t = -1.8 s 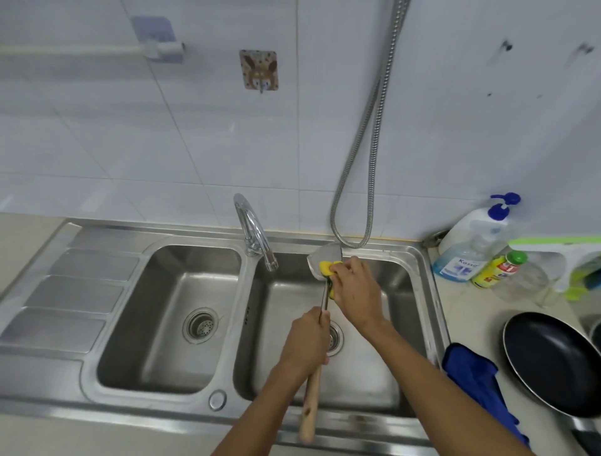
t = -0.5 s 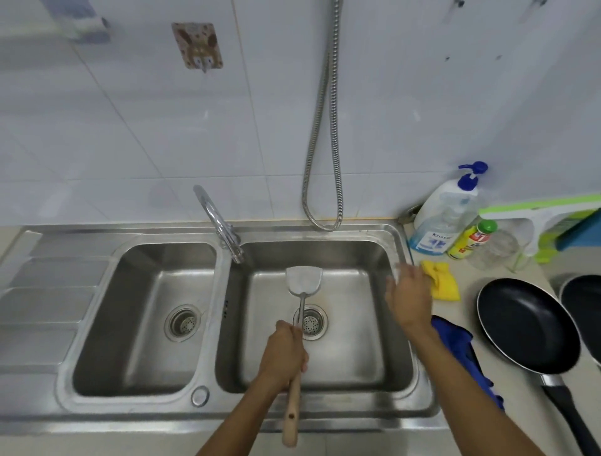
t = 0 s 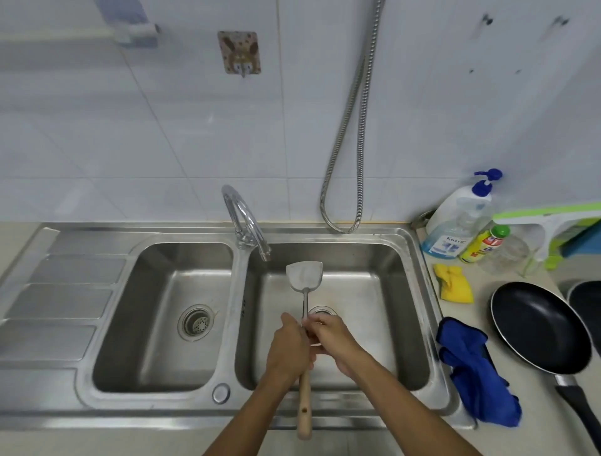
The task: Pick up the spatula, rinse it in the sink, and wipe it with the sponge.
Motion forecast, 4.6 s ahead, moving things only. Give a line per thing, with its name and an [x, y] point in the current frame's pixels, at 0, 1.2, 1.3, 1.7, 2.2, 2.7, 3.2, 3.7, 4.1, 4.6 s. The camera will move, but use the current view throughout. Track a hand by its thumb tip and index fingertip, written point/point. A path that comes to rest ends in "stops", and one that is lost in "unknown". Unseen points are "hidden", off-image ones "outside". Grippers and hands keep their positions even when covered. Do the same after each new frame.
metal spatula with wooden handle: [305, 334] [296, 347] [295, 346] [292, 343] [308, 339] [314, 347] [310, 353] [315, 351] [315, 338] [313, 351]
left hand: [301, 323]/[301, 328] [242, 246]/[246, 243] [244, 244]/[247, 243] [242, 249]/[246, 243] [240, 254]/[244, 245] [243, 238]/[242, 242] [242, 236]/[243, 237] [243, 228]/[246, 230] [257, 252]/[250, 247] [310, 316]/[317, 341]
right hand: [305, 322]/[299, 334] [298, 339]/[290, 345] [297, 338]/[289, 343] [294, 336]/[285, 339] [303, 340]/[303, 328] [308, 349]/[309, 337] [311, 349]/[303, 356] [314, 342]/[303, 350] [306, 328]/[292, 332] [315, 338]/[300, 342]

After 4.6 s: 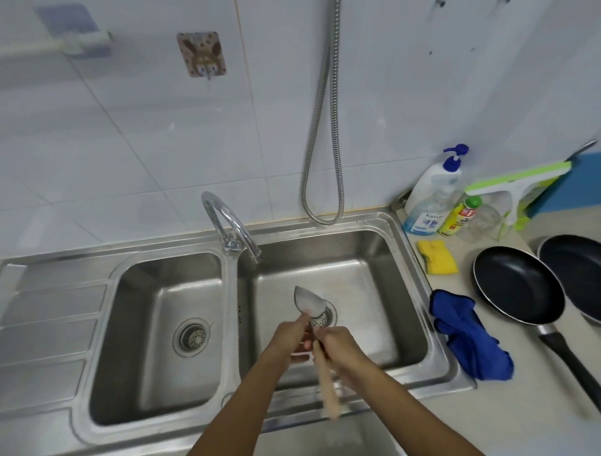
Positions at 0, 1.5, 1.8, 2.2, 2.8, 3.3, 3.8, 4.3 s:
metal spatula with wooden handle: [316, 344] [326, 342] [326, 354] [319, 349] [324, 346] [325, 330] [335, 334] [343, 310]
blue cloth: [470, 337] [324, 265] [334, 282] [347, 293] [360, 284] [357, 270] [343, 280] [463, 314]
left hand: [308, 311]/[318, 334] [329, 323]/[340, 335] [329, 334]/[335, 346] [330, 337]/[325, 325] [334, 339]/[334, 326] [337, 318]/[336, 319] [346, 322]/[347, 330] [342, 286]/[352, 289]
right hand: [316, 331]/[302, 338] [332, 278]/[328, 263] [340, 289]/[341, 276] [342, 274]/[343, 264] [347, 262]/[353, 266] [350, 248]/[354, 248] [350, 286]/[346, 275] [466, 308]/[468, 295]

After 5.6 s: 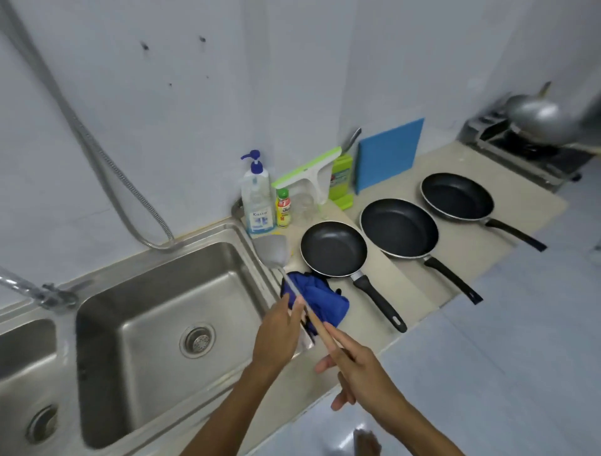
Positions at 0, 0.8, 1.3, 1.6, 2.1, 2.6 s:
metal spatula with wooden handle: [302, 301] [535, 224] [505, 201] [498, 196] [491, 203] [482, 201]
left hand: [300, 295]/[304, 306] [509, 239]/[479, 227] [490, 231]/[464, 228] [479, 235]/[454, 239] [483, 233]/[455, 225] [482, 234]/[454, 226]
right hand: [327, 336]/[321, 315] [556, 238]/[545, 236] [524, 206]/[514, 207] [514, 204]/[505, 202] [508, 211]/[497, 210] [496, 211]/[488, 208]

